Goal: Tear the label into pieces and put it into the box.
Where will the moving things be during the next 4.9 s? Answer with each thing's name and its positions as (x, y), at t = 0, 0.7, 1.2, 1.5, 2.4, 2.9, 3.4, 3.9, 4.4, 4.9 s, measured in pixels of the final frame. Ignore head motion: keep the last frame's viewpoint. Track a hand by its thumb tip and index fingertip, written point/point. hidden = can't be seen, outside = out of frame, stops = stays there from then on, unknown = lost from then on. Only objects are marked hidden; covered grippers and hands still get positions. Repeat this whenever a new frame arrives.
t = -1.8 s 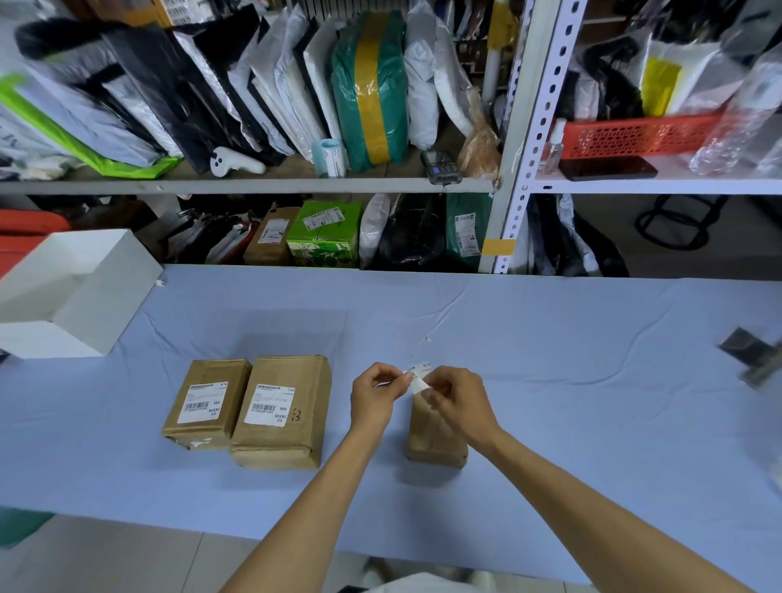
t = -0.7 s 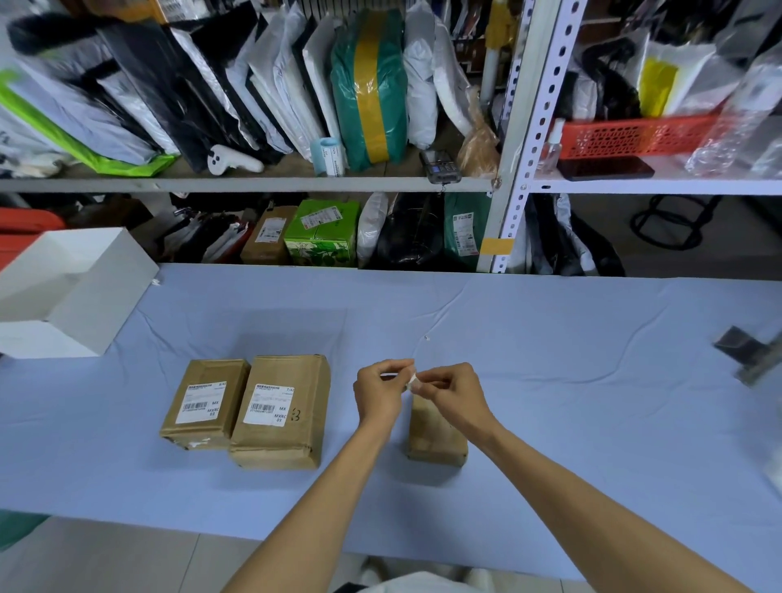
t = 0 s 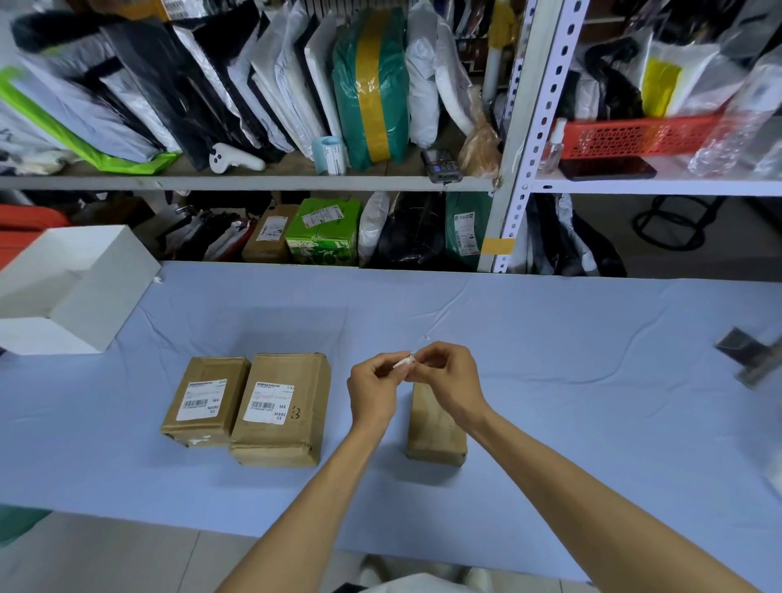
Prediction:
small white paper label: (404, 363) (411, 356) (402, 347) (399, 349) (296, 387) (116, 432) (39, 391) (7, 331) outside (0, 275)
left hand: (409, 362)/(411, 354) (406, 355)/(411, 349) (395, 345)/(399, 343) (391, 349)/(394, 348) (301, 390)/(292, 392) (118, 440)/(109, 443) outside outside outside outside
right hand: (408, 365)/(414, 366) (416, 348)/(411, 355) (407, 339)/(409, 346) (402, 351)/(398, 347) (299, 387)/(301, 380) (123, 431)/(121, 420) (24, 409)/(16, 405) (7, 338)/(2, 336) (8, 275)/(1, 263) (0, 278)/(10, 265)

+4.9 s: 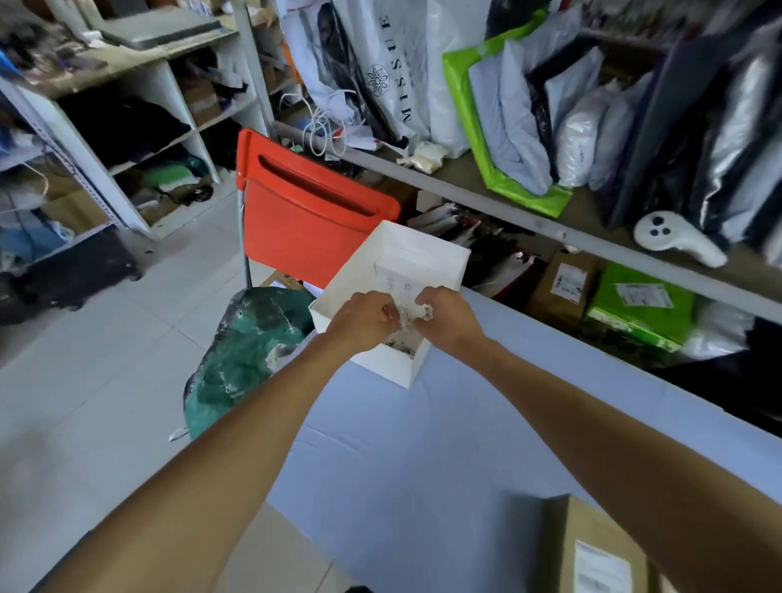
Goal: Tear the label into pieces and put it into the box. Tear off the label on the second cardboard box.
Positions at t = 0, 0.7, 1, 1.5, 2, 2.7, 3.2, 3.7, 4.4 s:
large brown cardboard box: (662, 583) (662, 583) (662, 583) (662, 583) (662, 583) outside outside outside outside
left hand: (396, 321)/(395, 320) (614, 490)/(613, 487) outside outside outside outside outside outside outside
right hand: (417, 319)/(418, 298) (655, 501)/(663, 470) outside outside outside outside outside outside outside

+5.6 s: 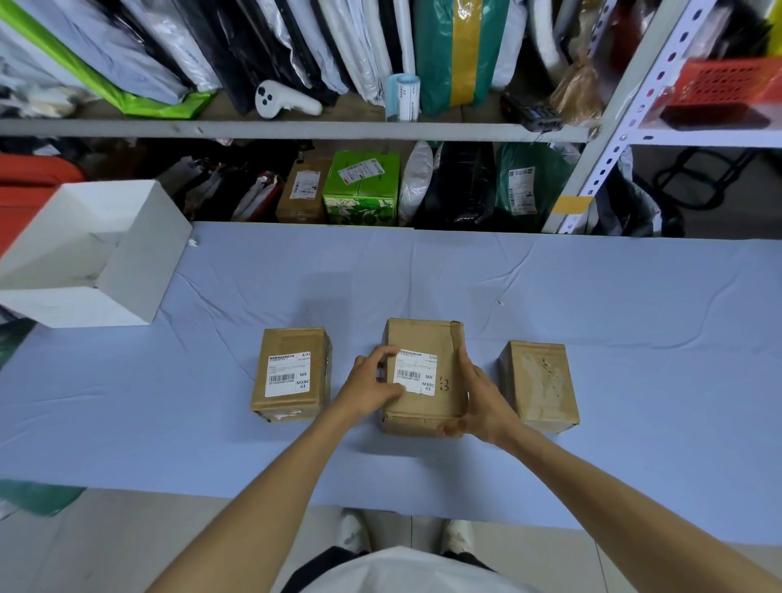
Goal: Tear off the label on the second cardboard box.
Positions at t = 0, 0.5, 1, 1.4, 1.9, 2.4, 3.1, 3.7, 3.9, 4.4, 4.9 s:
left hand: (402, 389)/(400, 351) (395, 377)/(389, 349) (403, 353)/(402, 350) (402, 351)/(401, 353) (407, 406)/(390, 361) (403, 405)/(390, 364) (403, 360)/(396, 352) (401, 352)/(396, 355) (403, 353)/(397, 352) (404, 353)/(401, 355) (404, 358)/(403, 359)

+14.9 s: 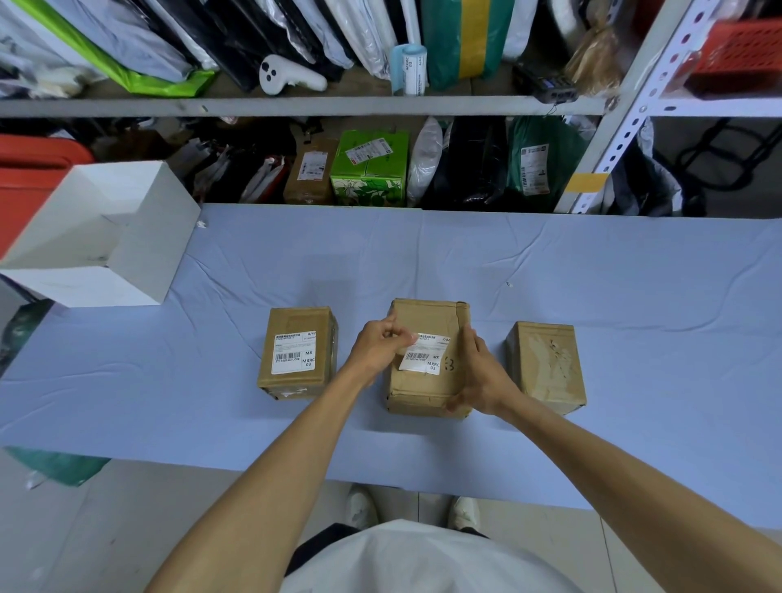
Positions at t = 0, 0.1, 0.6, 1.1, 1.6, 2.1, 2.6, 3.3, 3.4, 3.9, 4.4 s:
white barcode shipping label: (424, 353) (424, 353) (425, 354) (430, 356) (421, 322) (363, 282) (376, 287) (368, 290) (370, 292) (378, 292) (378, 284)
left hand: (418, 338)/(417, 341) (418, 338)/(418, 341) (420, 340)/(417, 338) (416, 335)/(412, 338) (401, 324)/(400, 318) (405, 367)/(371, 306) (408, 364)/(376, 306) (401, 367)/(369, 306) (401, 368)/(369, 306) (403, 371)/(372, 308) (419, 363)/(372, 304)
right hand: (439, 412)/(468, 317) (439, 410)/(467, 317) (440, 410)/(468, 318) (442, 411)/(469, 316) (440, 408)/(471, 319) (430, 407)/(466, 319) (428, 381)/(473, 319) (419, 393)/(470, 304) (427, 375)/(469, 306) (422, 359)/(469, 306) (405, 365)/(468, 304)

